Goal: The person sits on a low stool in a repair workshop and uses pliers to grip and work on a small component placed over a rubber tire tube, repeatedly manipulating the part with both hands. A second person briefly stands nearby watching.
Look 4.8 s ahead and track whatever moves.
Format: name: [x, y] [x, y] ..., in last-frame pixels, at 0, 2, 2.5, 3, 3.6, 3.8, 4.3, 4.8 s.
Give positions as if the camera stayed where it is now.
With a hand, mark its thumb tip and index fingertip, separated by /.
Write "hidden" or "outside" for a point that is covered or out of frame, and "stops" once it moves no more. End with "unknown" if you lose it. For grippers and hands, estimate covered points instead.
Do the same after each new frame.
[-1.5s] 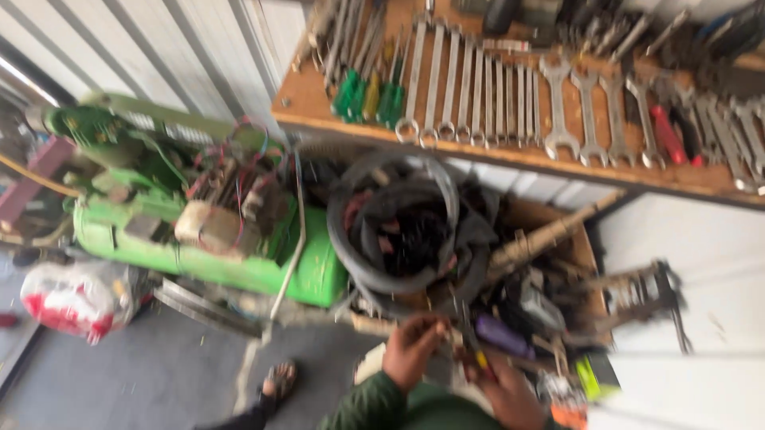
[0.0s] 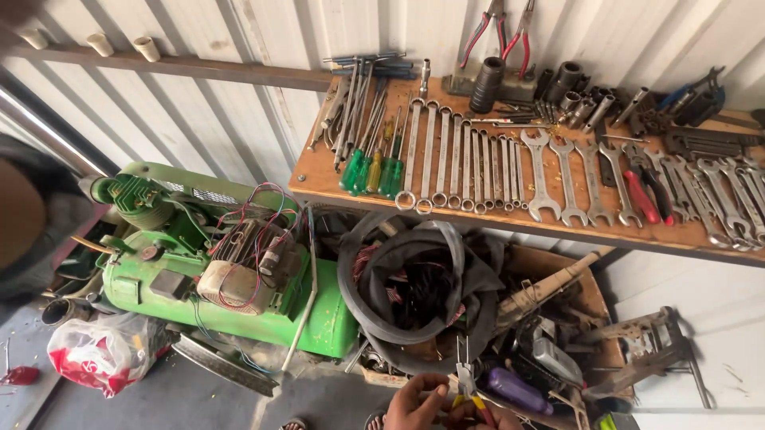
circlip pliers with red and yellow handles: [466, 387] outside outside [347, 404] [353, 402] [364, 406] [359, 406] [358, 411]
left hand: [443, 387]/[444, 383] outside unknown
right hand: [469, 424]/[456, 395] outside unknown

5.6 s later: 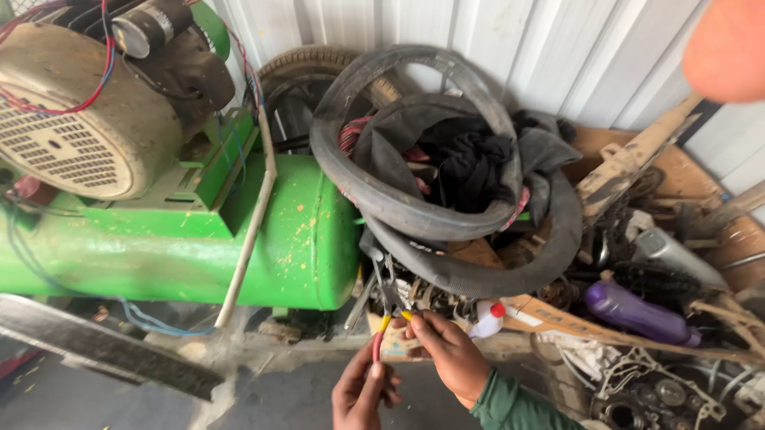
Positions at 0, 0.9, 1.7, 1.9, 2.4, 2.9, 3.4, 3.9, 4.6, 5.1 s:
circlip pliers with red and yellow handles: [392, 302] [407, 285] [409, 286] [416, 284] [414, 291] [409, 291] [406, 289] [402, 288] [408, 292] [405, 286]
left hand: [373, 366]/[376, 341] [387, 358]/[389, 335] [391, 355]/[391, 333] [398, 357]/[397, 335] [398, 362]/[394, 340] [389, 352]/[387, 334] [381, 354]/[379, 332] [381, 352]/[379, 332] [386, 348]/[384, 330] [387, 350]/[385, 334]
right hand: [419, 322]/[406, 333] [432, 303]/[420, 318] [415, 311]/[402, 309] [415, 314]/[408, 319] [422, 312]/[408, 317] [413, 314]/[411, 320] [412, 311]/[406, 316] [409, 313]/[410, 321] stops

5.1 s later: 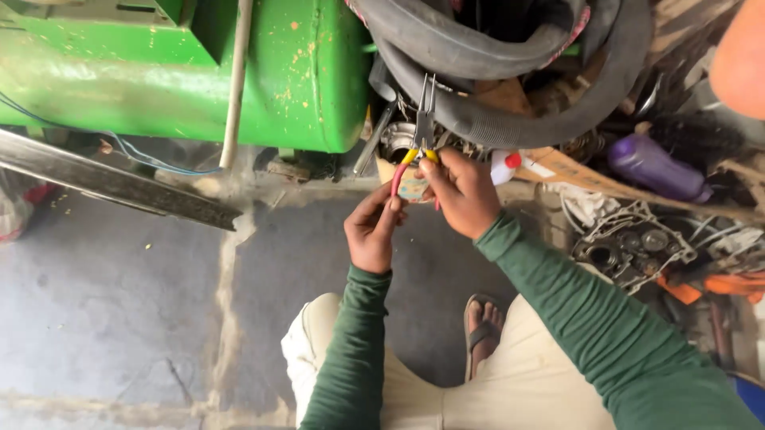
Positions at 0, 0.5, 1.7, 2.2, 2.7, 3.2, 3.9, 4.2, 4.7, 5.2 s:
circlip pliers with red and yellow handles: [422, 137] [426, 144] [429, 143] [507, 114] [468, 137] [425, 160] [416, 158] [417, 158] [426, 161] [444, 171]
left hand: [396, 208]/[394, 191] [397, 209]/[396, 189] [401, 210]/[398, 190] [391, 206]/[396, 191] [398, 207]/[402, 193] [411, 215]/[411, 192] [415, 216]/[410, 192] [414, 215]/[407, 190] [417, 217]/[410, 191] [421, 222]/[419, 201]
right hand: [423, 170]/[428, 182] [424, 171]/[424, 178] [434, 163]/[429, 172] [496, 152]/[501, 106] [469, 162]/[451, 152] [428, 175]/[418, 180] [431, 178]/[422, 188] [429, 177]/[425, 188] [431, 175]/[424, 183] [467, 148]/[443, 178]

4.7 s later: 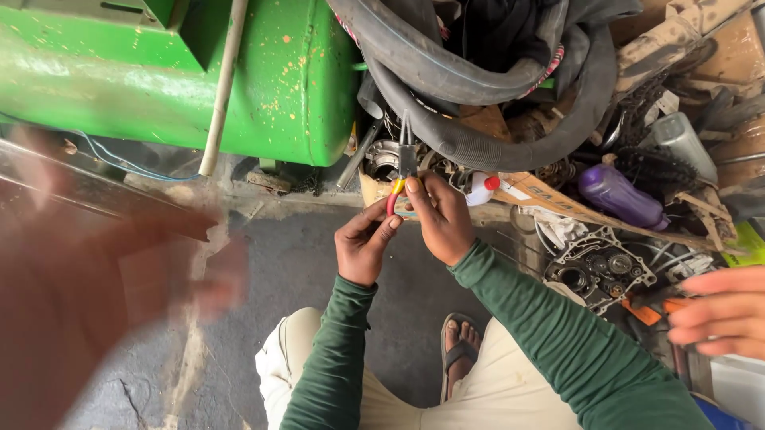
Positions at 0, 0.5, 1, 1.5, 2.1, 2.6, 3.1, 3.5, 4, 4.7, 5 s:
circlip pliers with red and yellow handles: [406, 168] [423, 178] [415, 178] [426, 183] [417, 186] [417, 175] [482, 273] [637, 242] hidden hidden hidden
left hand: [397, 222]/[391, 197] [400, 227]/[399, 206] [398, 226]/[396, 206] [403, 233]/[401, 212] [404, 234]/[400, 216] [405, 227]/[401, 209] [473, 305]/[457, 296] [733, 308]/[658, 340] unknown
right hand: [411, 182]/[404, 189] [445, 157]/[422, 185] [443, 166]/[418, 186] [422, 173]/[414, 193] [430, 170]/[416, 201] [411, 167]/[412, 188] [489, 233]/[470, 281] [642, 225]/[630, 311] unknown

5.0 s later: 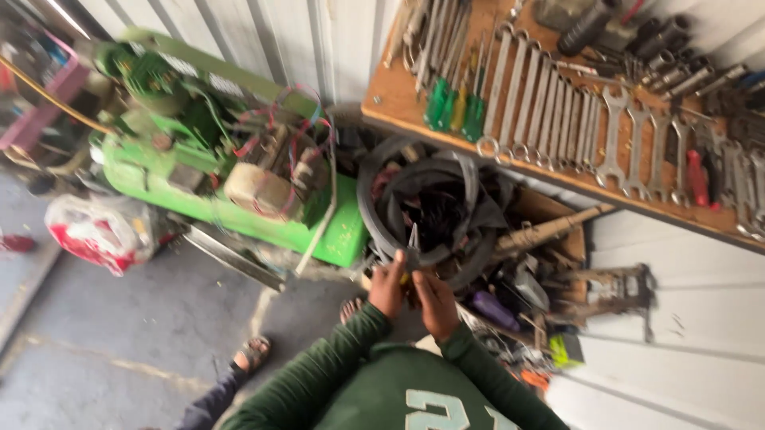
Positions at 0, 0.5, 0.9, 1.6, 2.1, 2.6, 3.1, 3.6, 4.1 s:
circlip pliers with red and yellow handles: [411, 263] [407, 233] [398, 220] [413, 227] [430, 228] [433, 234] [432, 241] [452, 227] [444, 220]
left hand: [394, 257]/[403, 283] [409, 239]/[419, 238] [405, 228]/[413, 227] [402, 217]/[409, 237] [412, 208]/[436, 229] [419, 213]/[433, 227] [416, 233]/[414, 259] [441, 223]/[440, 255] [427, 216]/[440, 240]
right hand: [420, 280]/[412, 297] [413, 261]/[413, 255] [439, 232]/[435, 231] [421, 245]/[410, 248] [438, 244]/[425, 247] [439, 251]/[429, 248] [444, 255]/[440, 275] [457, 240]/[442, 254] [456, 237]/[442, 247]

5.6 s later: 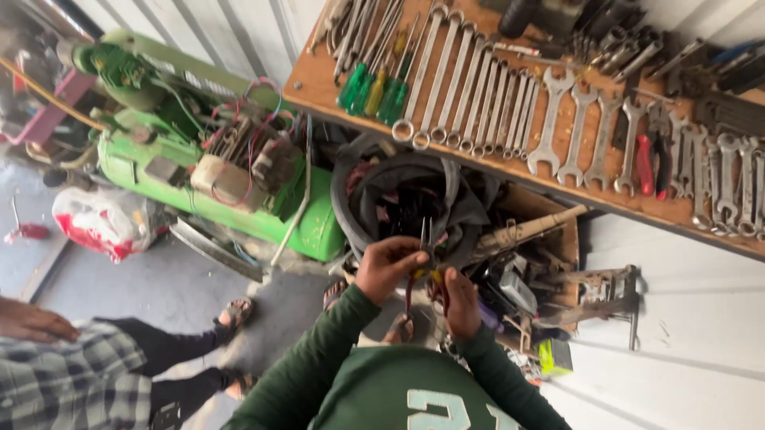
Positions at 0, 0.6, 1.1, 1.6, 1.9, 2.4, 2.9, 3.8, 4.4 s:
circlip pliers with red and yellow handles: [427, 262] [436, 272] [437, 272] [430, 275] [428, 280] [432, 288] [440, 306] [443, 313] [420, 296]
left hand: [421, 255]/[423, 245] [425, 269]/[430, 256] [422, 261]/[433, 250] [423, 262]/[428, 253] [424, 259]/[429, 256] [426, 267]/[435, 265] [432, 298]/[444, 291] [434, 304]/[445, 298] [402, 242]/[420, 263]
right hand: [451, 272]/[438, 289] [454, 286]/[419, 269] [432, 283]/[441, 292] [429, 286]/[420, 286] [424, 310]/[410, 303] [424, 317]/[409, 315] [429, 312]/[423, 304] [429, 312]/[422, 303] [425, 330]/[411, 316]

